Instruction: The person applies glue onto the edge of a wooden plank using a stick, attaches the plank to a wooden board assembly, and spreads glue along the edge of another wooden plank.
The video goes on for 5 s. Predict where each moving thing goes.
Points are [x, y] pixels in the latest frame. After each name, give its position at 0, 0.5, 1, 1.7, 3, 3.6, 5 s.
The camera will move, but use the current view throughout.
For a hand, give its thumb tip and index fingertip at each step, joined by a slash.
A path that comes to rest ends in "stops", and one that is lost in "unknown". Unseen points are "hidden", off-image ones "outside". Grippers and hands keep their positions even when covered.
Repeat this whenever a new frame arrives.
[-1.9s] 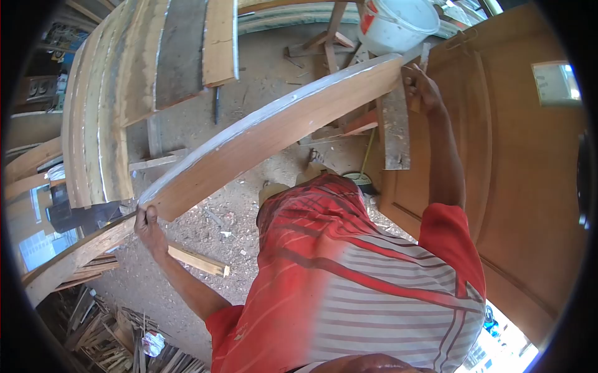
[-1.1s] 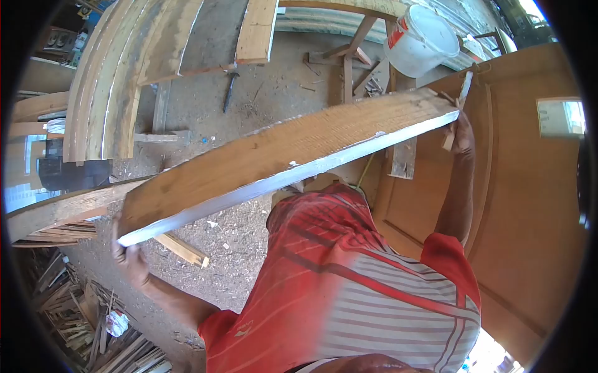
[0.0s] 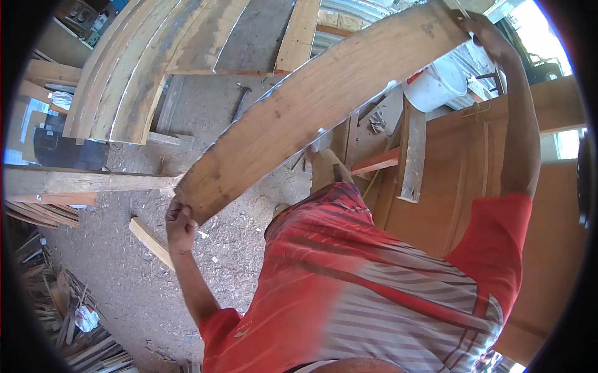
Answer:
brown wooden plank with white glued edges: [313, 101] [359, 31] [347, 35] [334, 35] [332, 35] [330, 31] hidden
left hand: [187, 208]/[185, 193] [323, 83]/[304, 78] [334, 96]/[321, 102] [328, 84]/[316, 93] [298, 98]/[310, 107] [301, 86]/[310, 95] unknown
right hand: [461, 21]/[458, 15] outside outside outside outside outside unknown

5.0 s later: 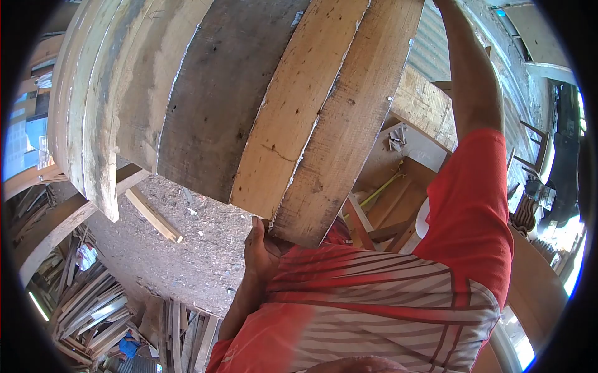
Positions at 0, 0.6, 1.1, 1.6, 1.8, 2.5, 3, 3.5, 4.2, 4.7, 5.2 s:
brown wooden plank with white glued edges: hidden hidden hidden hidden [353, 120] [317, 191] stops
thin wooden glue stick: hidden hidden hidden hidden hidden hidden [448, 308] [459, 278] hidden hidden hidden

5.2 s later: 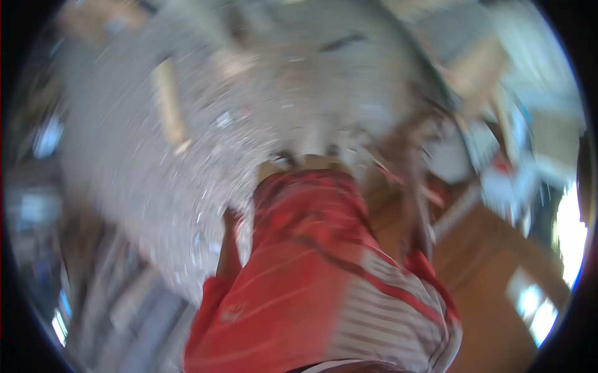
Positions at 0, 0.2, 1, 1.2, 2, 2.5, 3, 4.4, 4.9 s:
pale wooden plank with a dark-stained end: [171, 104] [171, 104] [171, 104] [171, 104] [179, 112] [159, 101] [173, 121] [437, 160] [472, 186]
thin wooden glue stick: hidden [353, 145] [298, 68] [279, 57] [274, 88] [272, 108] hidden [531, 221] [556, 214]
left hand: [238, 208]/[240, 207] [216, 190]/[229, 196] [164, 159]/[178, 169] [169, 172]/[172, 176] [188, 123]/[169, 122] [155, 106]/[157, 114] [150, 111]/[177, 111] [292, 111]/[318, 121] [359, 160]/[368, 161]
right hand: [390, 157]/[390, 149] [356, 159]/[360, 157] [294, 75]/[303, 82] [282, 64]/[286, 68] [299, 178]/[304, 185] [266, 115]/[274, 114] [172, 136]/[179, 115] [533, 207]/[525, 201] [554, 197]/[550, 191]

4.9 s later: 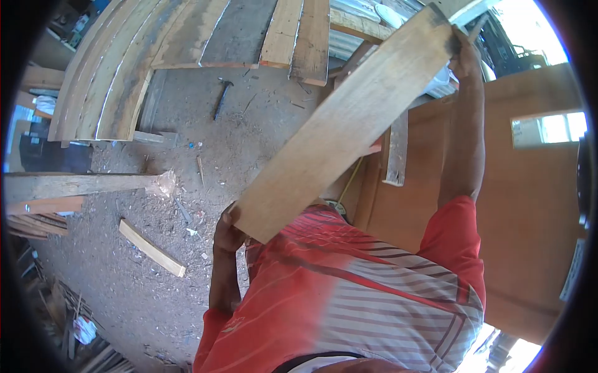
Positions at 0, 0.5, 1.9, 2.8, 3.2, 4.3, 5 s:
pale wooden plank with a dark-stained end: [346, 126] [385, 86] [357, 34] [357, 27] [357, 26] [354, 27] [352, 38]
thin wooden glue stick: [473, 35] [471, 26] [374, 81] [369, 81] [369, 75] [369, 61] [367, 59]
left hand: [227, 212]/[252, 197] [327, 173]/[323, 153] [343, 96]/[337, 97] [337, 106]/[335, 109] [341, 98]/[336, 101] [345, 91]/[342, 96] [341, 91]/[338, 93]
right hand: [452, 27]/[444, 27] [465, 20]/[458, 20] [365, 85]/[365, 82] [362, 83]/[361, 83] [362, 77]/[361, 76] [362, 61]/[362, 61] [361, 61]/[358, 64]

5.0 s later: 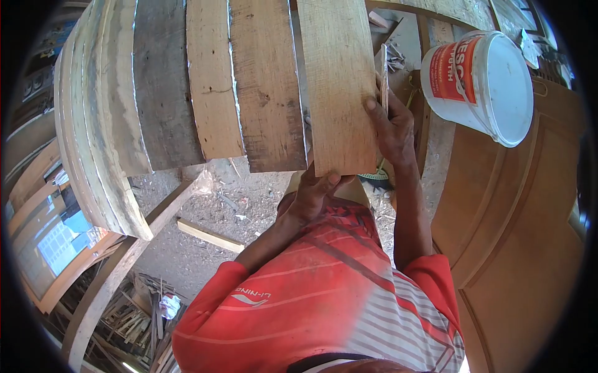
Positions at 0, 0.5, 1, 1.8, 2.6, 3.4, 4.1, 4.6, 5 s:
pale wooden plank with a dark-stained end: [338, 70] [335, 54] [335, 33] [333, 23] [338, 29] [392, 138] [222, 268] [201, 341] [242, 346]
thin wooden glue stick: [384, 82] [381, 79] [381, 79] [382, 80] [380, 44] [475, 231] [420, 303] [351, 299] [567, 208]
left hand: [335, 174]/[338, 151] [335, 175]/[336, 151] [335, 173]/[337, 152] [337, 172]/[342, 153] [339, 175]/[346, 152] [359, 281]/[376, 243] [171, 330]/[150, 299] [187, 356]/[161, 342] [193, 336]/[180, 311]
right hand: [369, 100]/[367, 88] [367, 98]/[366, 83] [368, 98]/[371, 76] [370, 99]/[369, 78] [362, 64]/[362, 62] [421, 261]/[433, 233] [395, 316]/[395, 299] [340, 307]/[333, 284] unknown

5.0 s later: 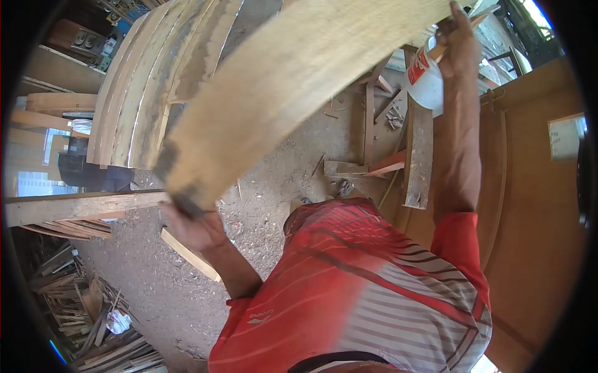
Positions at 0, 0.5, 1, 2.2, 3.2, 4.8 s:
pale wooden plank with a dark-stained end: [294, 70] [402, 68] [366, 69] [357, 47] hidden hidden
thin wooden glue stick: [460, 34] outside [395, 15] [379, 11] hidden hidden
left hand: [161, 210]/[170, 174] [363, 175]/[367, 159] [341, 129]/[346, 125] [341, 122]/[340, 123] unknown
right hand: [461, 13]/[447, 12] outside [381, 26]/[382, 23] [369, 12]/[373, 16] unknown

